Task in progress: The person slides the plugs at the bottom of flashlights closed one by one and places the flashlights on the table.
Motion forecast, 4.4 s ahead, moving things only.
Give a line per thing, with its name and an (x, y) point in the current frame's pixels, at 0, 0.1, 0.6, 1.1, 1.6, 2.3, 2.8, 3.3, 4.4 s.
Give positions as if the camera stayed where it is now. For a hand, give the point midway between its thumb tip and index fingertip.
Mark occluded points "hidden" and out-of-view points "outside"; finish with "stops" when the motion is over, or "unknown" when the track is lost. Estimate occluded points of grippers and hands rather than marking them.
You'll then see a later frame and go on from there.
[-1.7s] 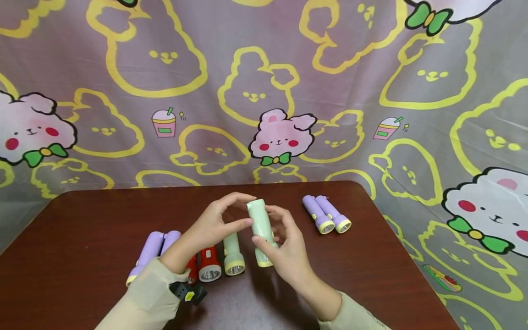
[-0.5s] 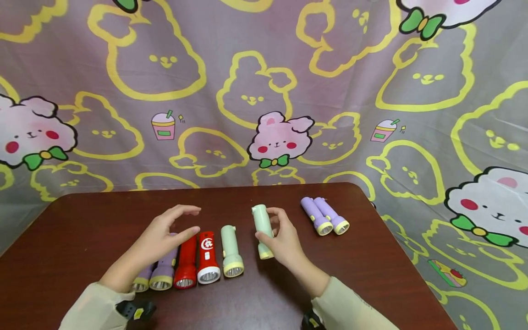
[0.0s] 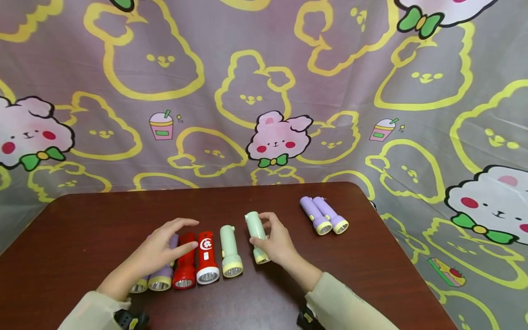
light green flashlight: (257, 237) (257, 238) (253, 242) (250, 245) (247, 247) (244, 249) stops
left hand: (198, 234) (200, 237) (206, 241) (211, 245) (213, 248) unknown
right hand: (254, 229) (254, 230) (250, 234) (245, 236) (243, 238) (240, 240) (241, 239) (251, 234) (297, 217)

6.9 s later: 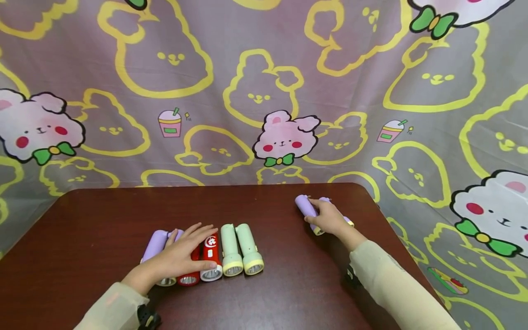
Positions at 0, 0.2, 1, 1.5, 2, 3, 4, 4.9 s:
purple flashlight with yellow rim: (309, 214) (311, 212) (306, 212) (303, 217) (296, 223) (269, 239) (260, 245) (257, 246)
left hand: (216, 247) (216, 247) (217, 247) (217, 247) (222, 238) (252, 217) (261, 220) (257, 223)
right hand: (307, 209) (307, 206) (303, 208) (299, 212) (292, 219) (265, 233) (257, 237) (254, 239)

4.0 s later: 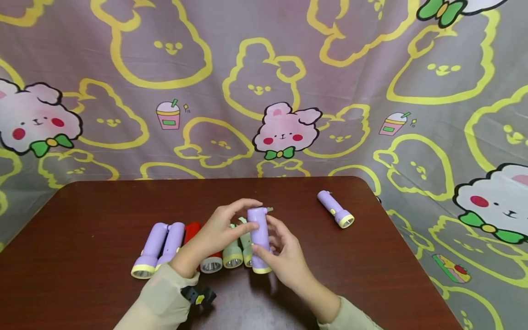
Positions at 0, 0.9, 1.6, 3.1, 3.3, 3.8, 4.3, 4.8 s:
purple flashlight with yellow rim: (260, 240) (257, 241) (258, 239) (274, 230) (276, 230) (279, 228) (275, 228) (270, 231)
left hand: (260, 215) (257, 218) (254, 220) (218, 222) (218, 227) (216, 236) (220, 238) (222, 240)
right hand: (257, 232) (254, 234) (255, 233) (272, 224) (273, 224) (275, 223) (271, 222) (267, 226)

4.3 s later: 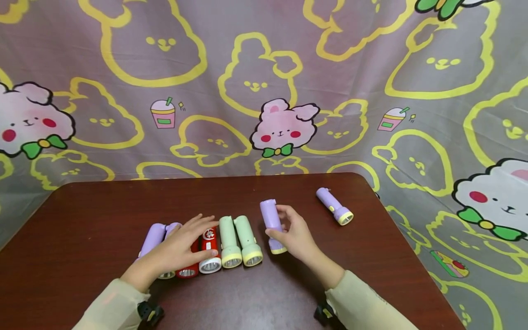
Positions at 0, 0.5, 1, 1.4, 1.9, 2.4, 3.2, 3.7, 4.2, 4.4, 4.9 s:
purple flashlight with yellow rim: (274, 226) (268, 230) (267, 231) (265, 234) stops
right hand: (270, 221) (265, 225) (263, 226) (262, 227) (265, 225) (278, 220) (329, 205) (340, 198) (334, 198) (332, 200) (332, 202)

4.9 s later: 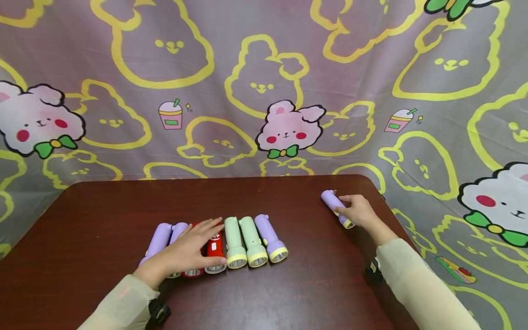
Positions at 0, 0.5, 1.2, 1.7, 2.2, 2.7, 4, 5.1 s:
purple flashlight with yellow rim: (338, 209) (342, 204) (341, 208) (333, 212) (322, 217) (309, 221) (277, 224) (265, 235)
right hand: (337, 204) (342, 200) (340, 203) (332, 208) (322, 212) (308, 217) (275, 219) (263, 228)

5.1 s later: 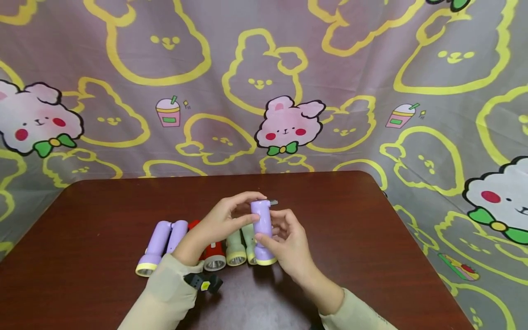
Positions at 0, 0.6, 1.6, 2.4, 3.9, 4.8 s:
purple flashlight with yellow rim: (263, 233) (261, 234) (267, 233) (268, 233) (289, 221) (288, 225)
left hand: (262, 209) (257, 210) (260, 212) (261, 211) (281, 203) (280, 208)
right hand: (261, 226) (258, 228) (265, 228) (266, 227) (287, 216) (287, 221)

